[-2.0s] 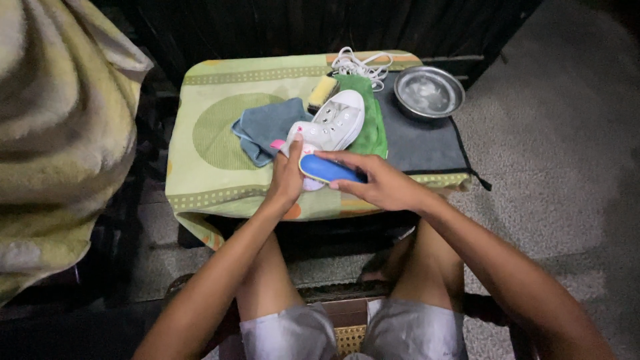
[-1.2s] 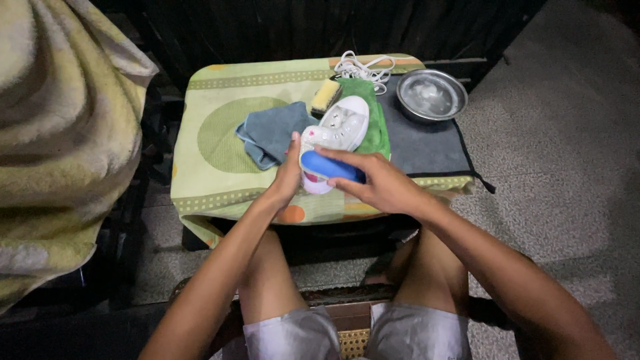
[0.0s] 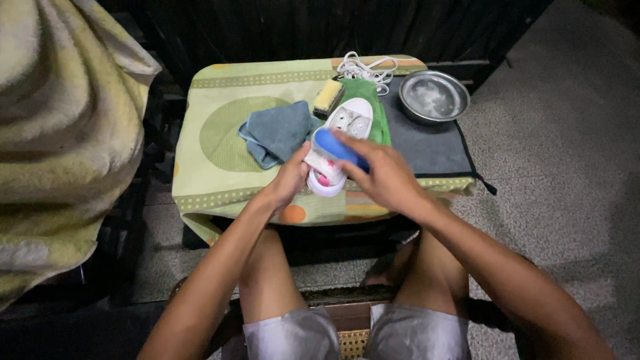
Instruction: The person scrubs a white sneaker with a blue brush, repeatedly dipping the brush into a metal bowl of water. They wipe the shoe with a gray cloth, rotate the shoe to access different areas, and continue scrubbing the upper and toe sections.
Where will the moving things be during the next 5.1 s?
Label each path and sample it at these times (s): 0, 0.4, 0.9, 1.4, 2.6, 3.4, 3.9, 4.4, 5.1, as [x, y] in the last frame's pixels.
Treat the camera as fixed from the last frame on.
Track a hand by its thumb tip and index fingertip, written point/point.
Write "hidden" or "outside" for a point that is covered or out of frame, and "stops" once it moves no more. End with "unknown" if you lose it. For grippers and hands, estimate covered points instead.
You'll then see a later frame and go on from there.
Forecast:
white high-top sneaker: [340, 143] [338, 146] [316, 111] [283, 98] [318, 128] [321, 130] [322, 138] [328, 133] [331, 141]
blue and yellow scrub brush: [354, 156] [387, 119] [383, 127] [396, 130] stops
blue-gray cloth: [275, 132] [275, 132] [275, 132] [307, 128] [321, 180] [316, 177] [321, 185] [313, 179] [340, 178]
left hand: [310, 139]/[328, 142] [324, 129]/[329, 135] [279, 119]/[295, 125] [244, 152]/[256, 127] [286, 149]/[299, 145] [301, 169]/[296, 149] [282, 149]/[299, 143] [285, 145]/[302, 147] [311, 146]/[314, 146]
right hand: [337, 166]/[332, 134] [379, 127]/[382, 89] [374, 139]/[379, 124] [312, 126]/[307, 108] [310, 135]/[292, 108] [301, 178]/[283, 150] [314, 146]/[307, 124] [316, 159]/[310, 147] [336, 139]/[340, 132]

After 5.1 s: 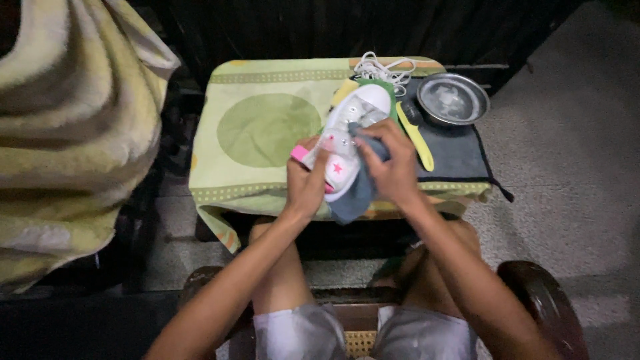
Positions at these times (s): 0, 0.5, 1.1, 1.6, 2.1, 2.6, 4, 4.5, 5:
white high-top sneaker: [347, 142] [347, 142] [355, 148] [355, 145] [355, 158] [377, 169] [369, 169] [326, 121] [286, 117]
blue-gray cloth: [360, 178] [372, 176] [380, 179] [381, 182] [396, 178] [388, 184] [401, 193] [422, 156] [357, 150]
left hand: [327, 146]/[330, 146] [320, 142]/[327, 149] [331, 152]/[334, 146] [330, 151]/[338, 151] [355, 170]/[351, 163] [354, 177]/[363, 178] [350, 166]/[367, 152] [311, 135]/[301, 111] [294, 136]/[246, 122]
right hand: [353, 140]/[358, 133] [375, 113]/[378, 109] [386, 134]/[387, 130] [378, 143]/[377, 141] [391, 113]/[388, 116] [393, 139]/[382, 153] [414, 140]/[396, 145] [465, 75]/[458, 84] [350, 121]/[359, 129]

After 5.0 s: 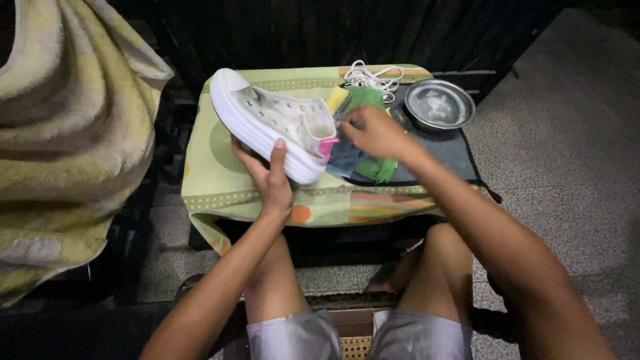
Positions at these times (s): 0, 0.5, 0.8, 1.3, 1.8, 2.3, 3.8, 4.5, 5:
white high-top sneaker: [275, 122] [308, 134] [332, 135] [344, 152] [331, 178] [335, 183] [324, 184] stops
blue and yellow scrub brush: [404, 125] [404, 125] [404, 125] [404, 125] [404, 125] [404, 125] [404, 139] [411, 121] [456, 103]
blue-gray cloth: [344, 152] [337, 141] [332, 134] stops
left hand: [283, 141]/[236, 128] [317, 153]/[288, 130] [300, 136]/[271, 124] [317, 166]/[312, 128] [342, 146]/[345, 139] [342, 165]/[339, 128] [315, 138]/[309, 135] [327, 136]/[319, 136] [323, 138]/[327, 144]
right hand: [339, 124]/[348, 132] [361, 127]/[362, 125] [375, 105]/[380, 101] [373, 123]/[377, 106] [343, 148]/[337, 125] [377, 144]/[376, 135] [399, 131]/[411, 124] [419, 122]/[425, 113] [443, 112]/[459, 92]

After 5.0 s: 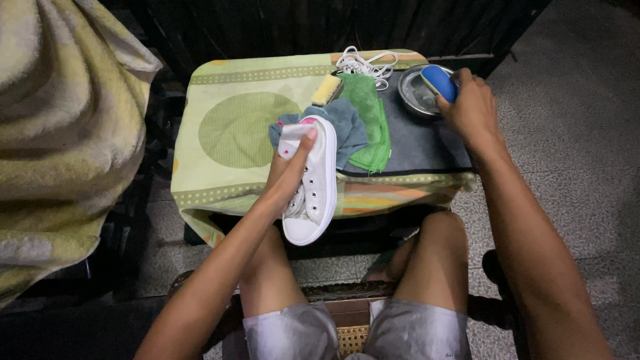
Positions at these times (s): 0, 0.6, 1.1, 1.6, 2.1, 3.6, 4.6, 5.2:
white high-top sneaker: [311, 180] [317, 174] [309, 173] [308, 169] [307, 172] [306, 170] [322, 160] [322, 156]
blue and yellow scrub brush: [450, 92] [480, 56] [500, 32] [343, 151] [336, 167] [339, 166] [349, 189] [348, 169]
left hand: [312, 131]/[318, 137] [306, 134]/[313, 134] [297, 134]/[295, 156] [298, 123]/[312, 145] [301, 130]/[310, 151] [298, 127]/[308, 150] [318, 115]/[324, 128] [315, 109]/[321, 126]
right hand: [438, 101]/[454, 80] [470, 64]/[492, 39] [485, 53]/[519, 18] [336, 162]/[326, 135] [338, 176]/[330, 161] [324, 182]/[316, 150] [337, 203]/[313, 175] [337, 190]/[333, 173]

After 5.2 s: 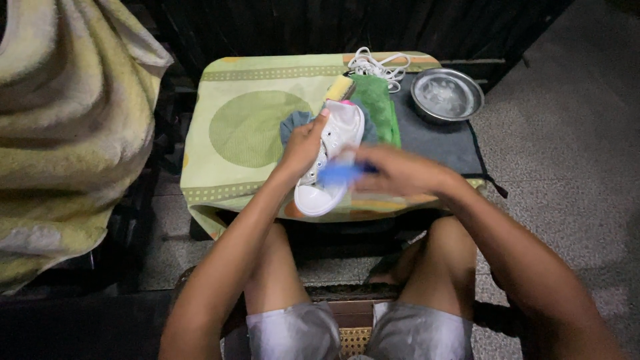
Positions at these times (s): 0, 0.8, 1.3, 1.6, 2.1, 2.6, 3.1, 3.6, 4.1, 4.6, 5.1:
white high-top sneaker: [330, 157] [330, 162] [332, 165] [333, 165] [332, 166] [331, 165] [326, 144] [323, 163] stops
blue and yellow scrub brush: [358, 171] [371, 148] [372, 133] [376, 130] [375, 131] [385, 114] [380, 113] [362, 133] [358, 172] [360, 138] [363, 128]
left hand: [326, 110]/[330, 127] [327, 116]/[332, 132] [330, 114]/[333, 136] [333, 114]/[332, 138] [329, 118]/[330, 137] [329, 116]/[328, 138] [317, 110]/[343, 127] [326, 134]/[335, 118] [323, 132]/[333, 121] [327, 136]/[335, 122] [329, 137]/[338, 118]
right hand: [346, 192]/[343, 174] [360, 163]/[345, 132] [353, 147]/[344, 114] [355, 143]/[353, 115] [352, 145]/[348, 116] [369, 130]/[362, 107] [362, 127]/[356, 92] [347, 143]/[339, 116] [344, 186]/[325, 160] [346, 146]/[339, 118] [349, 136]/[349, 112]

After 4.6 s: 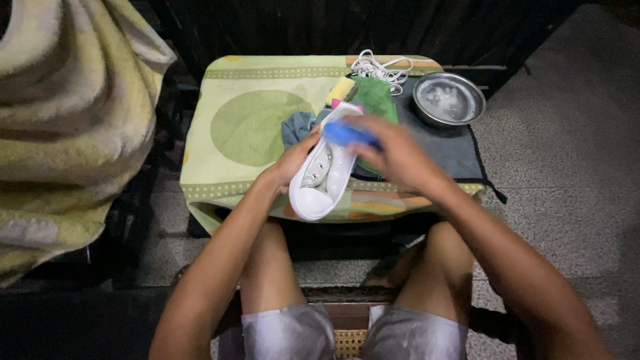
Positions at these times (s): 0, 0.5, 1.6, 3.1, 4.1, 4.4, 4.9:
white high-top sneaker: [326, 162] [327, 163] [327, 158] [319, 164] [323, 172] [327, 178] [325, 177]
blue and yellow scrub brush: [363, 139] [367, 129] [473, 93] [372, 133] [388, 128] [389, 138] [390, 138]
left hand: [331, 136]/[339, 123] [333, 138]/[341, 119] [321, 127]/[352, 143] [321, 138]/[349, 143] [331, 154]/[343, 149] [335, 155]/[346, 151] [336, 157]/[349, 152]
right hand: [349, 147]/[343, 118] [353, 137]/[353, 113] [463, 100]/[470, 80] [360, 150]/[349, 119] [373, 120]/[380, 126] [381, 122]/[396, 131] [388, 122]/[393, 132]

